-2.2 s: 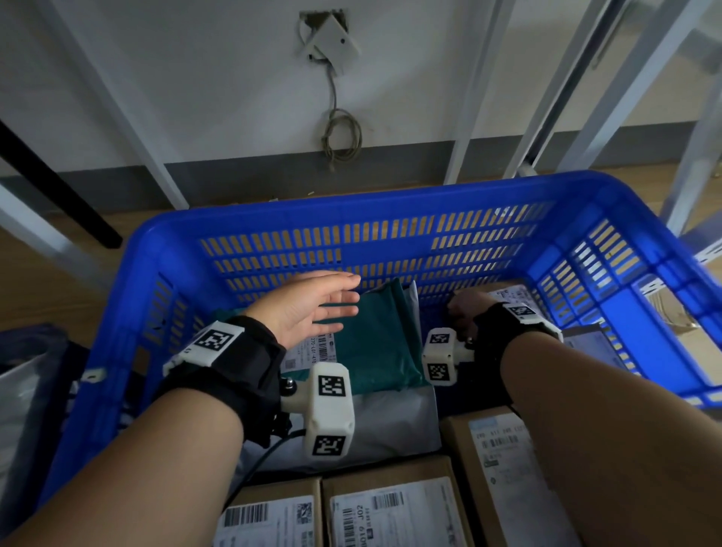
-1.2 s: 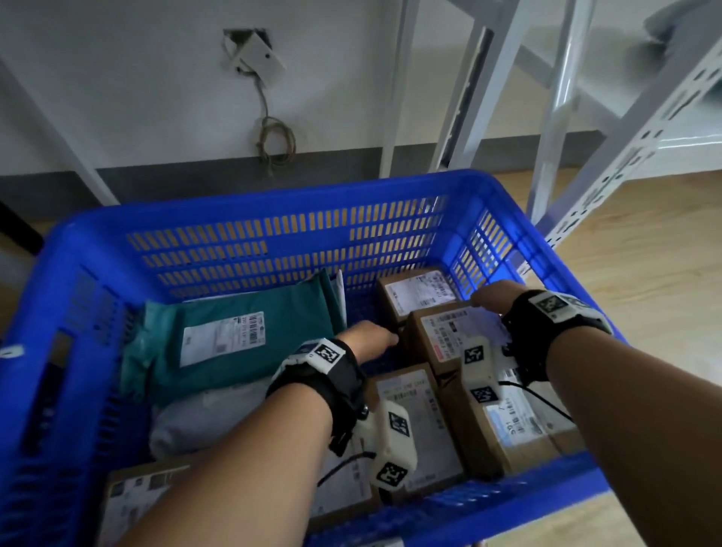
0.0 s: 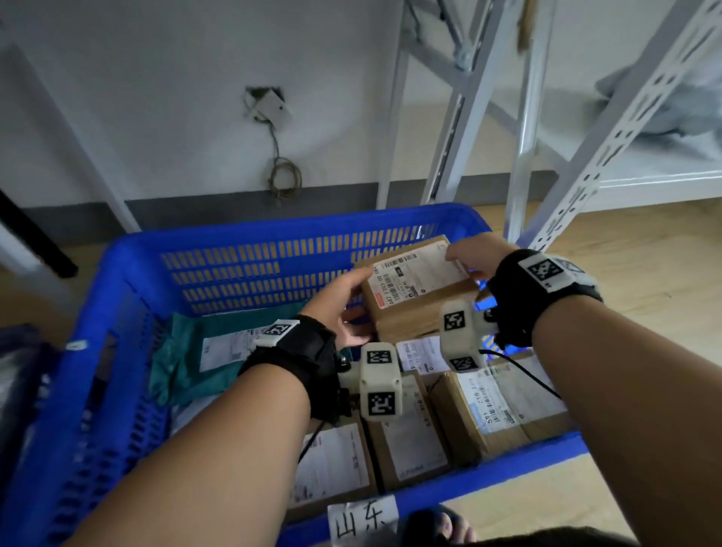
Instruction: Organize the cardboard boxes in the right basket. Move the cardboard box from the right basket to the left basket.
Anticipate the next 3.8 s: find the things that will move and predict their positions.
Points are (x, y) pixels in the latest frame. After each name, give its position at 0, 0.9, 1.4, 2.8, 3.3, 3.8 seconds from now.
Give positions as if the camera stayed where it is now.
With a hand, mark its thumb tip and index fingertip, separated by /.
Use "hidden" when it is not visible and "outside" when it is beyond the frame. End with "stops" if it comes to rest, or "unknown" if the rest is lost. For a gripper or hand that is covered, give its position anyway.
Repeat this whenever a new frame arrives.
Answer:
cardboard box with red-cornered label: (419, 288) (207, 354) (203, 292) (209, 303) (57, 325) outside
left hand: (380, 270)/(379, 284) (199, 242)/(208, 258) (206, 262)/(231, 270) (216, 277)/(232, 277) (121, 273)/(150, 288) outside
right hand: (445, 253)/(451, 258) (286, 293)/(294, 306) (291, 261)/(293, 268) (294, 239)/(296, 252) (198, 237)/(196, 260) (30, 271)/(56, 283)

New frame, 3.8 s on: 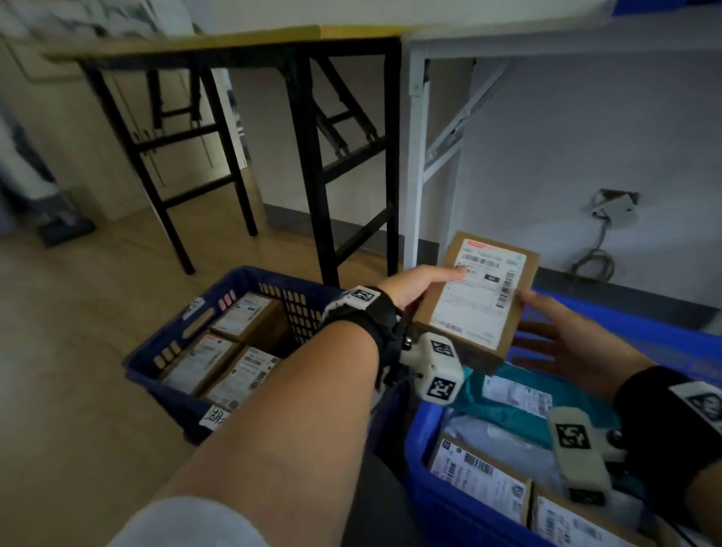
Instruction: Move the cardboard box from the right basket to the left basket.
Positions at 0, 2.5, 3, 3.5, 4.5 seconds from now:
right hand: (518, 293)/(508, 302) (353, 332)/(347, 329) (361, 312)/(357, 311) (493, 307)/(488, 303) outside

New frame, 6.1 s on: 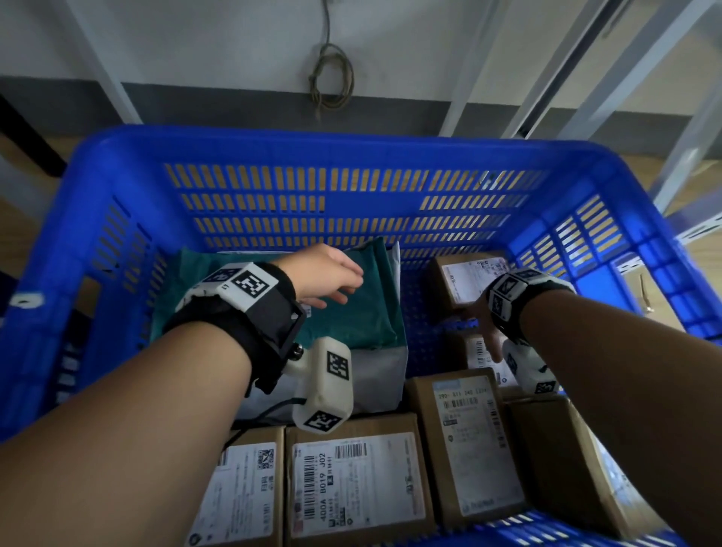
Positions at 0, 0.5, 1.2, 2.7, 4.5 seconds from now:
small cardboard box with white label: (485, 359) (504, 329) (527, 267) hidden (522, 267)
left hand: (363, 275)/(369, 272) (359, 292)/(361, 291) (384, 281)/(341, 233) (331, 327)/(323, 255) (364, 232)/(360, 230)
right hand: (491, 359)/(469, 314) (511, 323)/(494, 285) (508, 236)/(483, 185) (503, 166)/(459, 195) (524, 248)/(519, 253)

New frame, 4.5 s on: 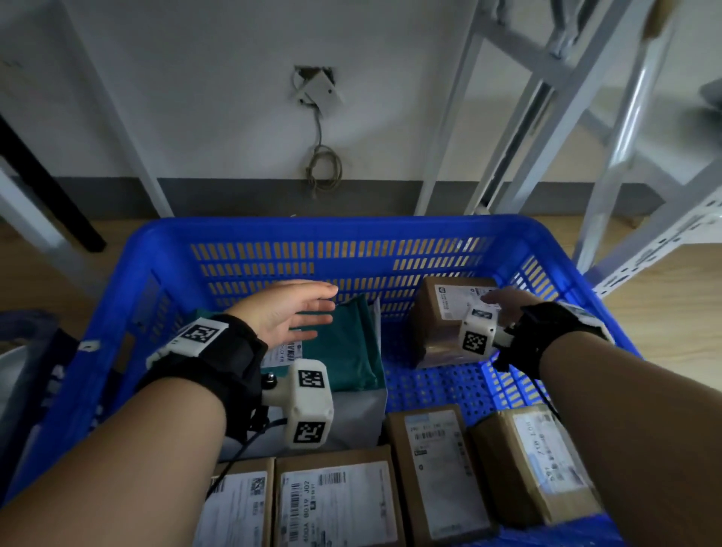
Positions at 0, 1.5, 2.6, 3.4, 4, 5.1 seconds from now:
small cardboard box with white label: (453, 312) (473, 317) stops
taped cardboard box with blue-striped label: (539, 462) (550, 458) (371, 358) (383, 320) (484, 313) (482, 377)
left hand: (338, 290)/(337, 288) (378, 341)/(373, 333) (300, 364)/(315, 339) (317, 321)/(322, 301) (407, 311)/(407, 310) (445, 358)/(438, 364)
right hand: (480, 299)/(479, 303) (543, 409)/(506, 381) (466, 313)/(438, 321) (476, 310)/(448, 311) (520, 313)/(503, 325) (504, 372)/(517, 379)

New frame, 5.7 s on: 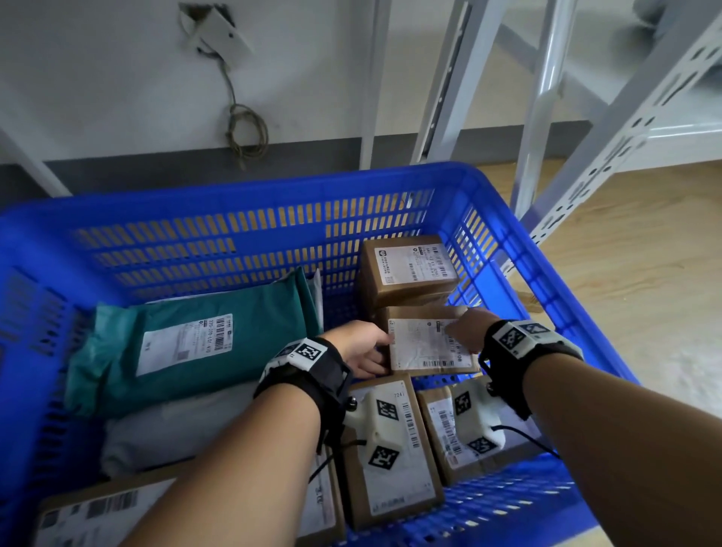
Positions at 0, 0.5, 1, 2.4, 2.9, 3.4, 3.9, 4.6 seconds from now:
taped cardboard box with blue-striped label: (429, 342) (422, 340) (420, 348) (408, 382) hidden hidden hidden hidden
flat cardboard box with red-logo label: (478, 430) (478, 430) (478, 430) (453, 340) (265, 329) (96, 421) (73, 431) (104, 363)
left hand: (390, 342)/(384, 349) (387, 360)/(382, 362) (381, 350)/(384, 355) (361, 368)/(378, 319) (212, 304)/(220, 259) (48, 345)/(60, 302) outside/(66, 333) (4, 283)/(107, 296)
right hand: (455, 326)/(448, 335) (458, 322)/(457, 326) (448, 346)/(446, 339) (485, 337)/(445, 286) (324, 322)/(297, 296) (130, 262)/(164, 257) (129, 245)/(142, 287) (146, 203)/(156, 270)

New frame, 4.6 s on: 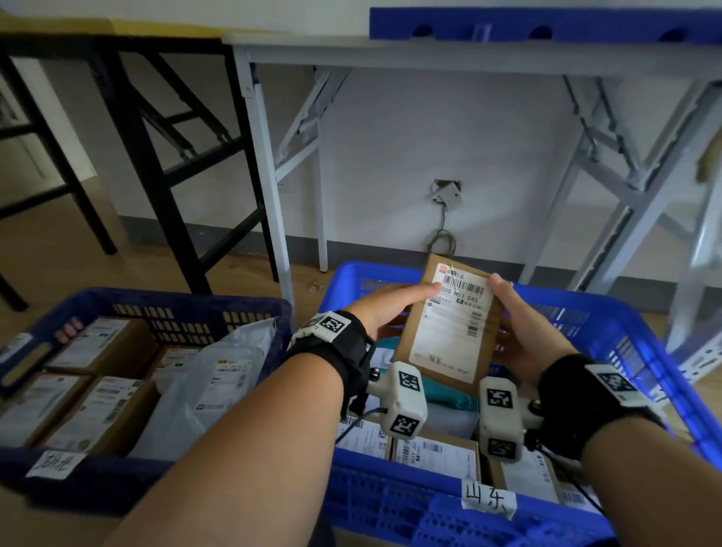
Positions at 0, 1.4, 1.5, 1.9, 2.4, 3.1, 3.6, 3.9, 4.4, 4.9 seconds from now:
flat cardboard box with red-logo label: (452, 323) (149, 310) (147, 322) (146, 343) (147, 340) (147, 341) (157, 347) stops
left hand: (440, 288)/(440, 304) (127, 316)/(138, 309) (137, 322)/(137, 318) (126, 345)/(132, 344) (126, 336)/(129, 342) (123, 348)/(122, 341) (141, 355)/(145, 342) (150, 353)/(153, 345) (207, 313)/(208, 318) (418, 311)/(417, 303)
right hand: (489, 276)/(470, 299) (164, 303)/(167, 306) (166, 314)/(163, 315) (162, 336)/(167, 348) (169, 333)/(167, 358) (157, 342)/(159, 358) (215, 337)/(214, 338) (229, 335)/(239, 337) (279, 285)/(276, 295) (491, 296)/(490, 307)

